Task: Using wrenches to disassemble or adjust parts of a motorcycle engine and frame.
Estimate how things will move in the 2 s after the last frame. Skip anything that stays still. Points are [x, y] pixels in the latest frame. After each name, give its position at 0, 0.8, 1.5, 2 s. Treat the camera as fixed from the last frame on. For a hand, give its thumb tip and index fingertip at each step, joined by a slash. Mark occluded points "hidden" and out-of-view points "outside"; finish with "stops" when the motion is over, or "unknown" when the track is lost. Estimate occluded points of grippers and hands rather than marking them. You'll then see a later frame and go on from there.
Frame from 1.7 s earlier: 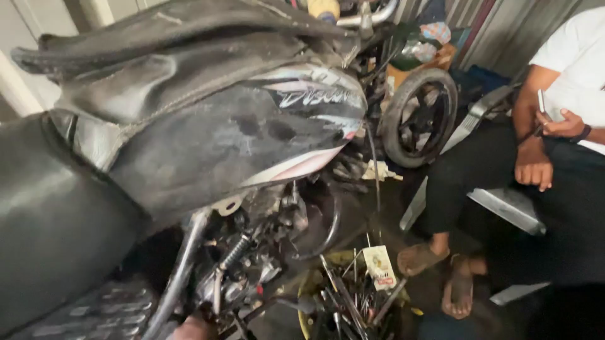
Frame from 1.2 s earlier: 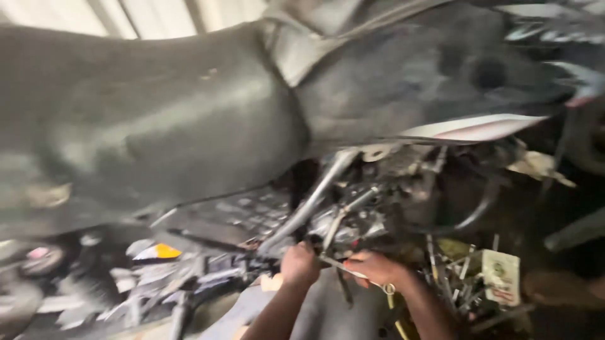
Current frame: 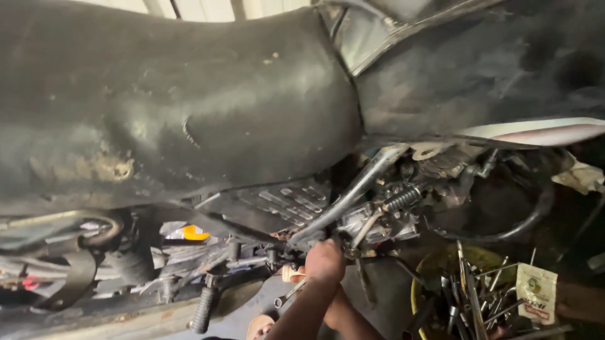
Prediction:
silver combination wrench: [292, 292] [297, 304] [363, 309] [339, 305]
right hand: [318, 281]/[312, 281] [320, 279]/[315, 275] [350, 280]/[347, 286] [338, 272]/[332, 279]

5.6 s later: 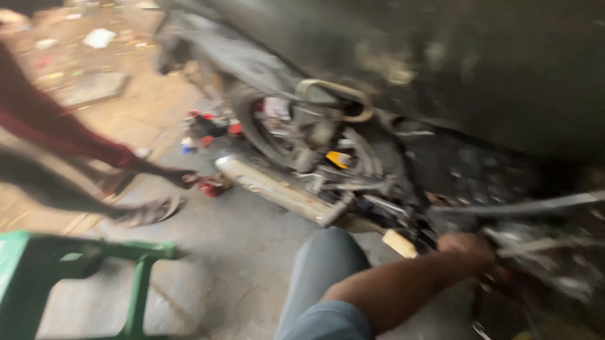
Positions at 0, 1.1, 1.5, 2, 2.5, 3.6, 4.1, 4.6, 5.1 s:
silver combination wrench: hidden outside outside outside outside outside [572, 257] [458, 288] [463, 278]
metal kick-start lever with ribbed rubber grip: [539, 246] [539, 246] [539, 246] [539, 246] [539, 246] [539, 246] [523, 262] [460, 282] [462, 277]
left hand: [474, 254]/[457, 252] [459, 241]/[456, 236] [453, 245]/[452, 238] [461, 242]/[457, 231] [456, 242]/[451, 234] [442, 243]/[454, 253] [435, 242]/[441, 253] [477, 242]/[489, 262] [470, 243]/[487, 259]

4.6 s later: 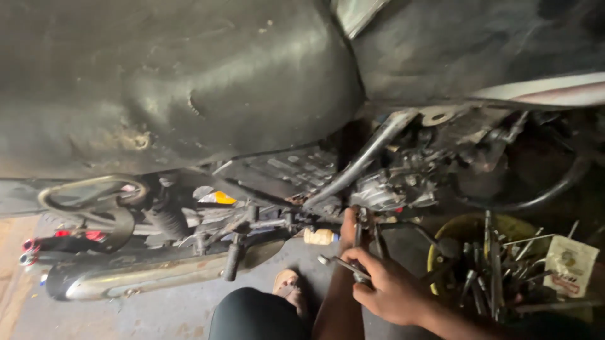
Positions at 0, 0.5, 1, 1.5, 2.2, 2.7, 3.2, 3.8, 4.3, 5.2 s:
silver combination wrench: [348, 266] [347, 254] [342, 230] [342, 270] [363, 280] [361, 249] [365, 274] [363, 240] [435, 298] [502, 325]
metal kick-start lever with ribbed rubber grip: [359, 247] [358, 242] [354, 248] [355, 241] [362, 247] [364, 238] [364, 245] [368, 237] [411, 295] [425, 291]
left hand: [357, 204]/[372, 214] [353, 207]/[370, 213] [356, 204]/[372, 212] [350, 201]/[370, 209] [347, 210]/[366, 216] [354, 211]/[372, 216] [357, 207]/[369, 213] [366, 218]/[378, 222] [343, 232]/[356, 240] [364, 259]/[367, 253]
right hand: [357, 285]/[346, 249] [345, 267]/[346, 255] [335, 260]/[337, 254] [338, 262]/[341, 262] [351, 284]/[348, 276] [353, 255]/[347, 263] [344, 263]/[348, 272] [343, 260]/[343, 249] [409, 308]/[414, 315] outside/[459, 335]

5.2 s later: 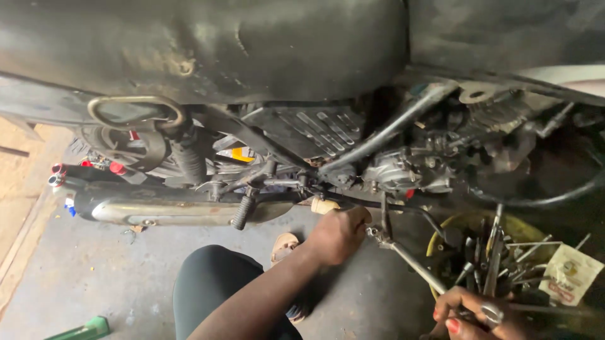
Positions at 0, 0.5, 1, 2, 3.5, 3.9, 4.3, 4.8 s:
silver combination wrench: [493, 316] [482, 308] [486, 299] [468, 306] hidden hidden hidden [467, 287]
left hand: [363, 224]/[367, 220] [373, 237]/[375, 231] [374, 240]/[375, 238] [375, 239]/[375, 241] unknown
right hand: [450, 324]/[445, 316] [446, 314]/[443, 308] [452, 303]/[443, 300] [441, 318]/[429, 310] unknown

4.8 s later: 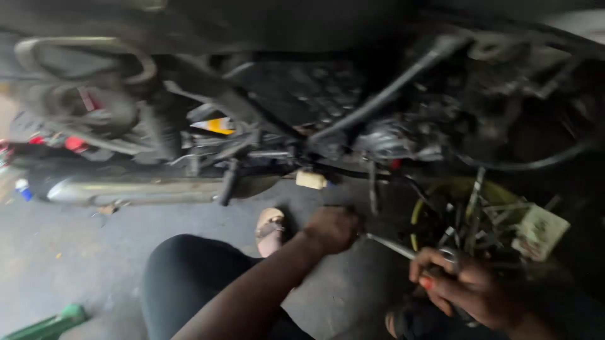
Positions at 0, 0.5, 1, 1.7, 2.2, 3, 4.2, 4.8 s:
silver combination wrench: [455, 264] [489, 280] [547, 276] [439, 263] [431, 252] [419, 228] [428, 230] [429, 233]
metal kick-start lever with ribbed rubber grip: [404, 250] [430, 254] [454, 249] [406, 245] [398, 232] [415, 263] [392, 237] [388, 230]
left hand: [363, 228]/[362, 223] [383, 224]/[378, 219] [387, 220]/[386, 212] [361, 168]/[374, 179] [350, 177]/[363, 190] [394, 204]/[395, 216] [412, 247]/[392, 228] [408, 238]/[388, 221]
right hand: [432, 271]/[424, 275] [460, 287]/[447, 287] [510, 288]/[491, 294] [426, 267]/[412, 255] [411, 259]/[412, 259] [405, 225]/[411, 237] [412, 251]/[400, 234] [404, 245]/[404, 241]

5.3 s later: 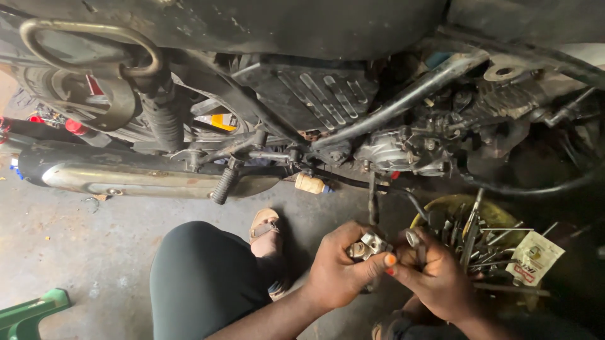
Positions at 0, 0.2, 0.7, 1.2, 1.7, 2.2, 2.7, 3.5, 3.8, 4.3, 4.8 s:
silver combination wrench: [420, 250] [414, 255] [421, 261] [422, 253] [420, 252] [421, 254] [420, 258] [416, 253] [404, 248] [400, 247] [399, 251]
metal kick-start lever with ribbed rubber grip: [373, 253] [374, 253] [379, 247] [379, 240] [379, 243] [380, 246] [380, 246] [379, 248] [372, 256] [373, 259] [372, 261]
left hand: [391, 260]/[379, 248] [396, 263]/[380, 247] [398, 259]/[388, 240] [398, 256]/[389, 236] [398, 257]/[390, 236] [400, 260]/[392, 240] [401, 263]/[391, 240] [397, 262]/[389, 242] [389, 251]/[377, 238] [384, 252]/[375, 237] [384, 255]/[374, 246]
right hand: [394, 268]/[394, 257] [395, 264]/[398, 262] [394, 259]/[396, 251] [398, 255]/[398, 249] [394, 260]/[402, 249] [395, 259]/[403, 252] [395, 261]/[403, 255] [390, 261]/[398, 250] [388, 249]/[391, 243] [380, 251]/[383, 245] [380, 255]/[387, 251]

